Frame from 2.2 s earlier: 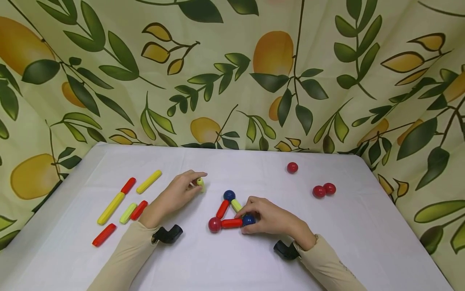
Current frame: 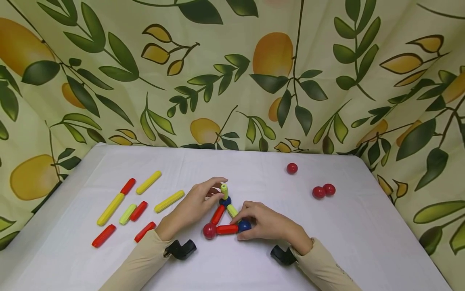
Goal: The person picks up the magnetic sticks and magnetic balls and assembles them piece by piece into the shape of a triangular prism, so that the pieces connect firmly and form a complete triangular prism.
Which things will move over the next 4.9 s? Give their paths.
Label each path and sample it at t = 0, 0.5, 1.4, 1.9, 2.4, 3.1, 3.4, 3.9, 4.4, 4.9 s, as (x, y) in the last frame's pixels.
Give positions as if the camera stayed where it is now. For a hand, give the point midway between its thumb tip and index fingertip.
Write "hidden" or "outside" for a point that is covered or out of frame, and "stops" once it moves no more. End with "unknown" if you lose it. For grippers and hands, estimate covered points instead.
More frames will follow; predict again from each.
short red magnetic stick: (145, 232) (145, 232) (145, 232) (145, 232) (145, 232) (156, 227) (172, 219) (210, 202) (214, 207) (213, 216)
left hand: (227, 190) (214, 190) (180, 201) (175, 212) (159, 227) (165, 229) (179, 221) (212, 203) (217, 209) (218, 219)

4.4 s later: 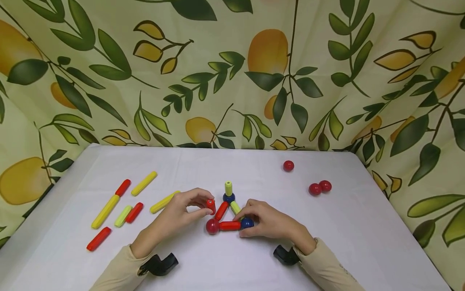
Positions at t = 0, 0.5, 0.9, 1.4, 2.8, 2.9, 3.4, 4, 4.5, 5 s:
short red magnetic stick: (211, 207) (210, 216) stops
red magnetic ball: (315, 189) (315, 189) (315, 189) (315, 189) (315, 189) (315, 189) (312, 189) (298, 189) (277, 185) (259, 179)
left hand: (214, 208) (216, 219) (216, 224) (216, 227) (218, 230) (218, 231) (217, 232) (218, 232) (218, 231) (221, 229)
right hand: (237, 232) (237, 232) (237, 231) (237, 231) (301, 188) (304, 188) (311, 192) (297, 192) (276, 188) (256, 182)

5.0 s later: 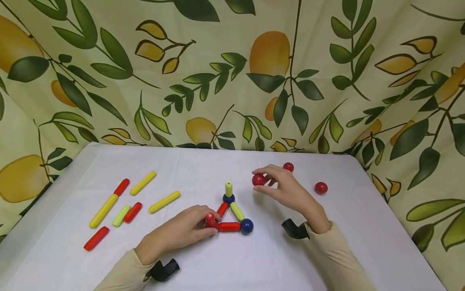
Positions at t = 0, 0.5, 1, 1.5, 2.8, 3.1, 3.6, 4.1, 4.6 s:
red magnetic ball: (259, 180) (242, 177) (233, 176) (230, 178) (229, 178) (229, 178) (229, 178) (229, 178) (223, 179)
right hand: (256, 183) (239, 180) (230, 179) (227, 181) (234, 179) (250, 171) (275, 163) (285, 167) (280, 171)

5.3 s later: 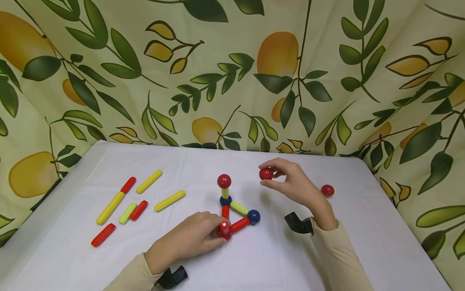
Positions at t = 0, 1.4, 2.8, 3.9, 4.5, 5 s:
triangle of magnetic sticks and balls: (235, 217) (235, 217) (232, 212) (231, 207) stops
short light green magnetic stick: (225, 193) (225, 192) (211, 199) stops
short red magnetic stick: (225, 229) (226, 230) (235, 226) (244, 216) (246, 210) (246, 210)
red magnetic ball: (224, 181) (224, 181) (208, 188) (209, 192) stops
red magnetic ball: (266, 174) (226, 218) (237, 216) (247, 207) (249, 200) (249, 200)
long yellow magnetic stick: (170, 200) (170, 200) (170, 200) (170, 200) (174, 198) (184, 204)
left hand: (228, 239) (229, 237) (211, 203) (212, 211) (182, 198) (192, 199)
right hand: (263, 178) (222, 226) (241, 204) (244, 222) (246, 216) (246, 215)

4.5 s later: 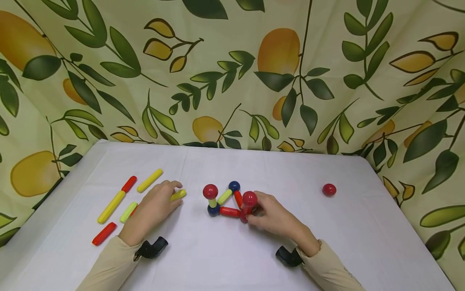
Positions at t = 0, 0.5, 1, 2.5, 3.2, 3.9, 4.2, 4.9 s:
long yellow magnetic stick: (174, 197) (184, 204) (206, 228) (230, 210) (229, 206) stops
left hand: (182, 197) (193, 198) (208, 223) (228, 207) (235, 208) (230, 218) (225, 219) (219, 194)

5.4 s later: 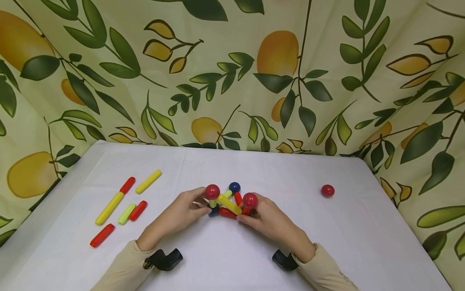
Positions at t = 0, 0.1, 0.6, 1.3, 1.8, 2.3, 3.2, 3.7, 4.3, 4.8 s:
short red magnetic stick: (138, 211) (138, 211) (138, 211) (138, 211) (138, 211) (138, 211) (138, 211) (138, 211) (149, 211) (169, 198)
left hand: (216, 204) (216, 207) (216, 210) (212, 211) (198, 202) (180, 197) (149, 211) (146, 211) (153, 215) (173, 202)

